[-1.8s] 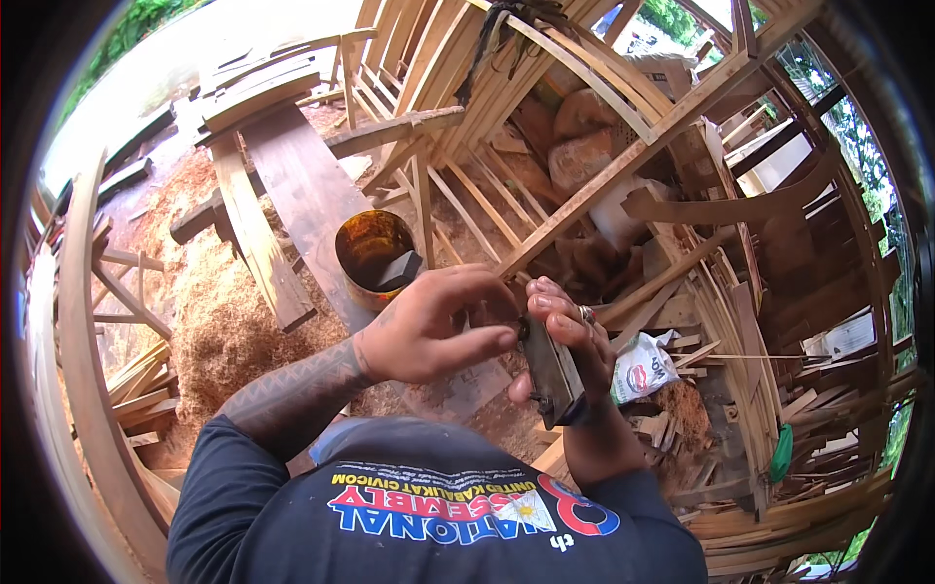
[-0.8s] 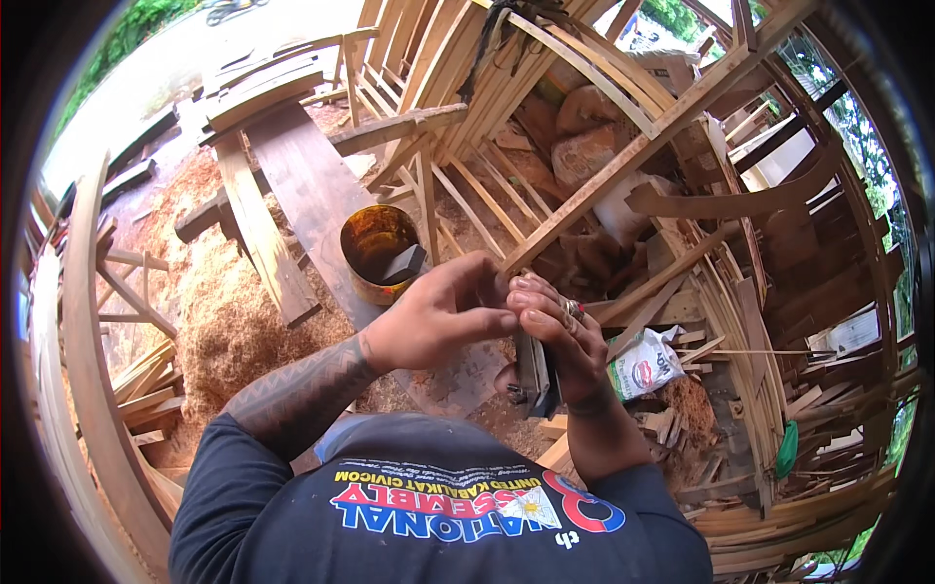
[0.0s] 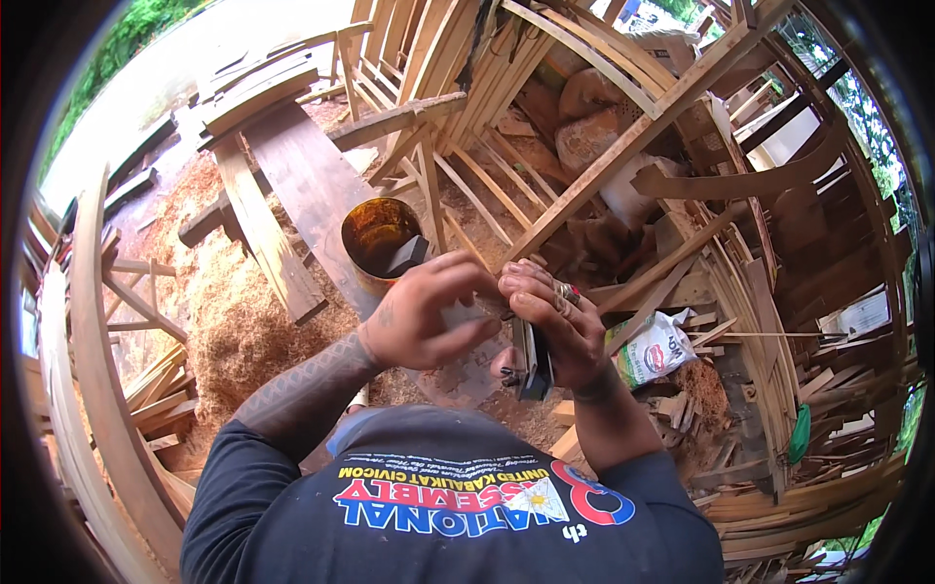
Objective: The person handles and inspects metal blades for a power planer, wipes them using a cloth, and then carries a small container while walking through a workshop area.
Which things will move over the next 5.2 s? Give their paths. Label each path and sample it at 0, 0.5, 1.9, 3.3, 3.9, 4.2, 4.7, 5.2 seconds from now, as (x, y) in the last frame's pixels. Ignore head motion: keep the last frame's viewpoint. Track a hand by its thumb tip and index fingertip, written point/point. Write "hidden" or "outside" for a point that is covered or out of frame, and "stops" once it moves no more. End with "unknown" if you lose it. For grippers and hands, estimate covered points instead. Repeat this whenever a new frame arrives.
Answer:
dark metal planer blade holder with blades: (532, 347) (471, 316) (467, 357) (471, 363) (464, 368) (467, 374) (470, 382) (480, 380)
left hand: (487, 322)/(494, 302) (466, 295)/(500, 300) (464, 350)/(472, 315) (458, 401)/(476, 307) (451, 411)/(474, 315) (449, 423)/(475, 321) (452, 427)/(487, 338) (449, 425)/(502, 329)
right hand: (503, 342)/(512, 298) (484, 334)/(490, 252) (475, 349)/(462, 330) (504, 322)/(458, 330) (472, 345)/(446, 333) (475, 356)/(444, 350) (479, 384)/(436, 370) (487, 376)/(452, 384)

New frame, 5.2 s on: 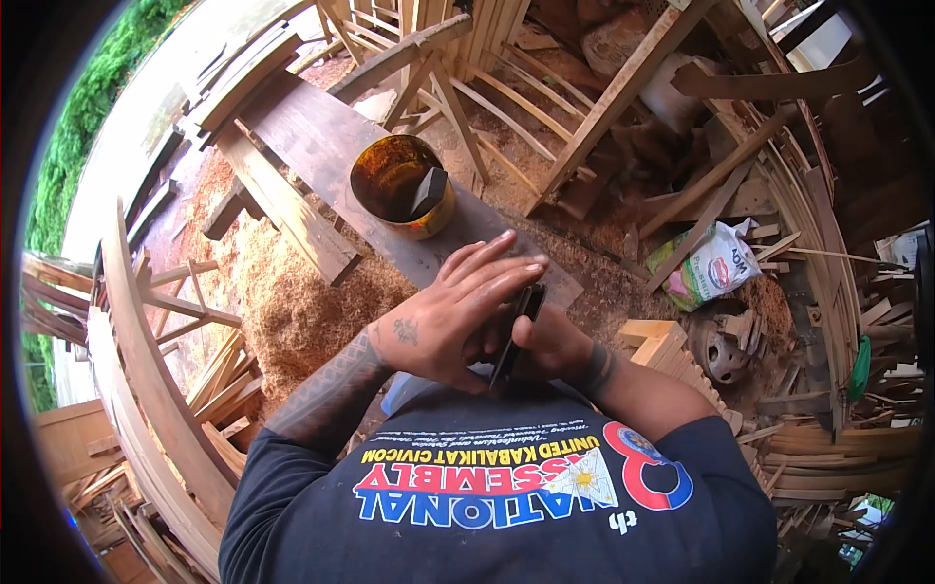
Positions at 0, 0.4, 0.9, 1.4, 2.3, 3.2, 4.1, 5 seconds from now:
dark metal planer blade holder with blades: (519, 330) (511, 336) (504, 335) (514, 325) (517, 329) (512, 338) (508, 297) (504, 279)
left hand: (491, 382)/(536, 266) (490, 307)/(504, 272) (482, 306)/(502, 288) (497, 318)/(492, 297) (495, 324)/(496, 297) (483, 328)/(482, 308) (486, 353)/(518, 234) (482, 278)/(511, 202)
right hand: (524, 327)/(487, 337) (521, 327)/(480, 344) (512, 326)/(479, 351) (497, 365)/(482, 362) (512, 369)/(494, 368) (509, 367)/(495, 377) (523, 265)/(480, 288) (477, 328)/(475, 219)

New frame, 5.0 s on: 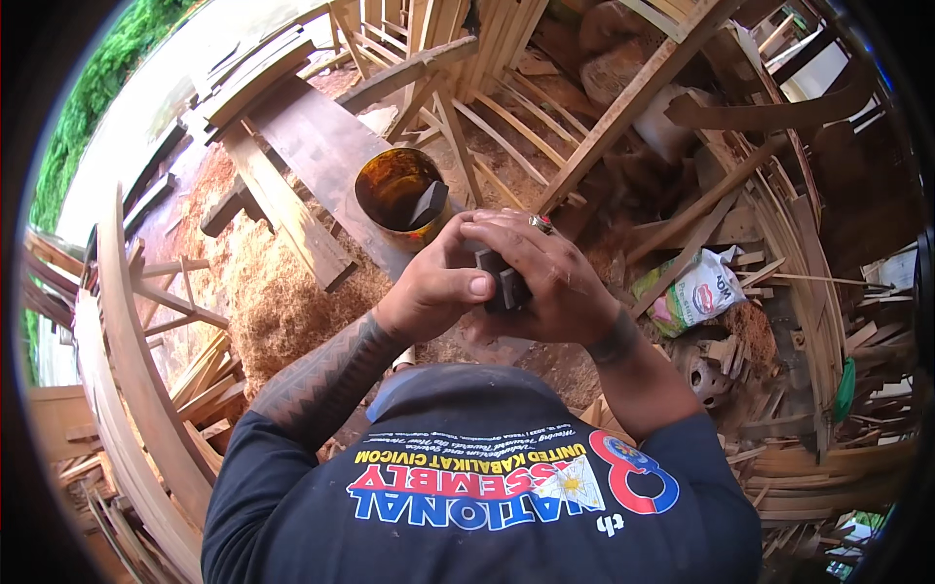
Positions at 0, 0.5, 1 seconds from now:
left hand: (484, 276)/(510, 215) (471, 269)/(509, 229) (463, 271)/(503, 218)

